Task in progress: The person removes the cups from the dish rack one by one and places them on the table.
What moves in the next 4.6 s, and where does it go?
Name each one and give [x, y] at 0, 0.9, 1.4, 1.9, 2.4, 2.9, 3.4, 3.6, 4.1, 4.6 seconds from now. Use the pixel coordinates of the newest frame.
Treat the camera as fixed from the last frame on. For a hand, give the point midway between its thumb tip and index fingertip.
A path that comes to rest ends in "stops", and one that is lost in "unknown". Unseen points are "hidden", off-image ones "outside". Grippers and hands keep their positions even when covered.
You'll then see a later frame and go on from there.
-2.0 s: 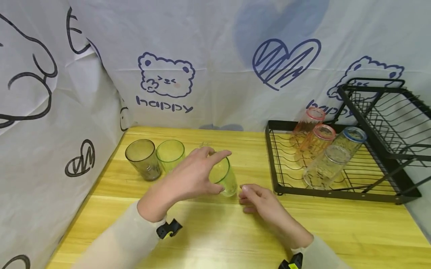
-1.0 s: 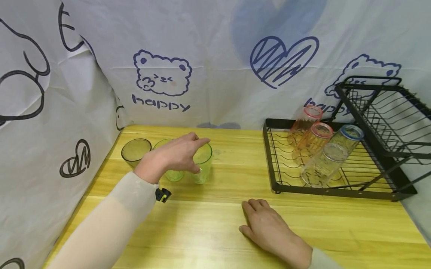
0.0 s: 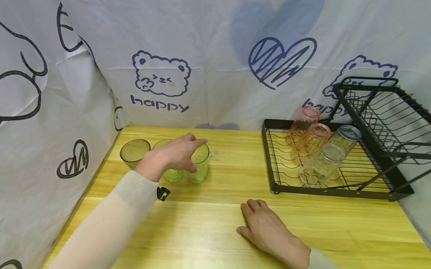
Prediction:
right hand: [237, 213] [237, 212] [237, 213] [239, 210] [245, 201] [254, 195] [271, 172] [280, 157] [304, 135] [315, 141]

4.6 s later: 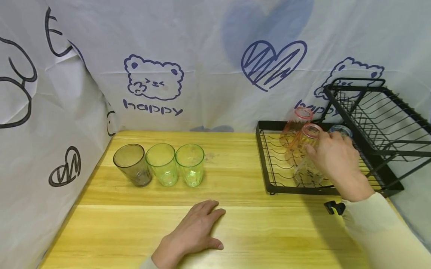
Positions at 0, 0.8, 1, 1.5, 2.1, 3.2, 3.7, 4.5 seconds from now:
clear colorless cup: [310, 170] [309, 171] [308, 171] [307, 171] [288, 161] [246, 188] [239, 193] [236, 200]
right hand: [308, 142] [303, 150] [301, 152] [300, 152] [288, 147] [251, 172] [247, 179] [244, 184]

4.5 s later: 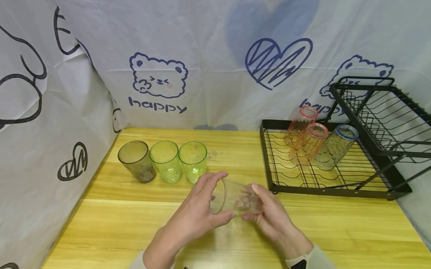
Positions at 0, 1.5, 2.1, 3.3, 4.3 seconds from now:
clear colorless cup: [236, 198] [229, 163] [227, 161] stops
left hand: [229, 190] [234, 157] stops
right hand: [246, 182] [247, 197] [246, 215] unknown

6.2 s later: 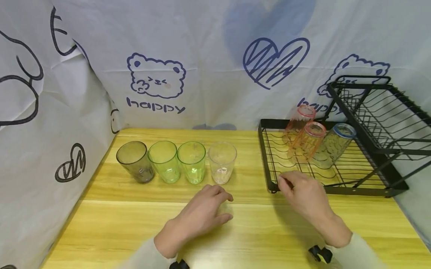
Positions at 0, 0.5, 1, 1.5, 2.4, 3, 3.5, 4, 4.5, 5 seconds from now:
orange transparent cup: [308, 142] [308, 142] [300, 147] [298, 146] [298, 146] [291, 143] [280, 149] [264, 175] [249, 191] [238, 203]
left hand: [230, 204] [228, 222] [228, 225] [228, 226] [228, 226] [228, 225] [228, 214] [225, 201] [225, 197] [224, 195]
right hand: [275, 175] [304, 123] [296, 126] [297, 127] [297, 130] [295, 127] [285, 134] [270, 155] [258, 171] [248, 185]

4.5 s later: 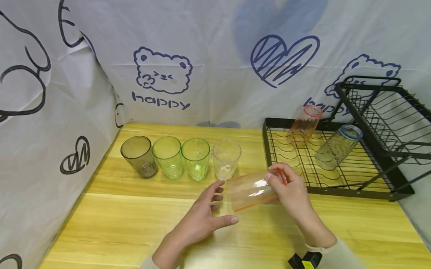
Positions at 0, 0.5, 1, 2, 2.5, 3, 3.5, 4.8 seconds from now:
orange transparent cup: [255, 190] [243, 202] [236, 204] [151, 198] [127, 192] [127, 188] stops
left hand: [228, 195] [228, 193] [229, 197] [157, 185] [133, 181] [129, 178] [126, 176] [125, 176]
right hand: [263, 170] [252, 183] [245, 187] [241, 209] unknown

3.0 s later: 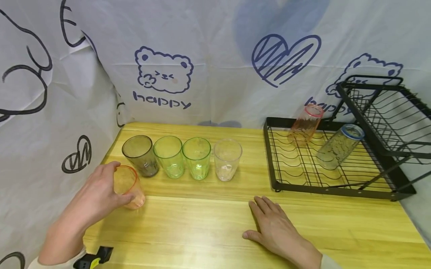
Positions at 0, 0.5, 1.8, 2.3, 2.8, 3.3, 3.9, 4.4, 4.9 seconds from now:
left hand: [130, 177] [127, 175] [126, 175] [125, 175] [128, 168] [172, 180] [224, 212] [230, 221] [229, 224]

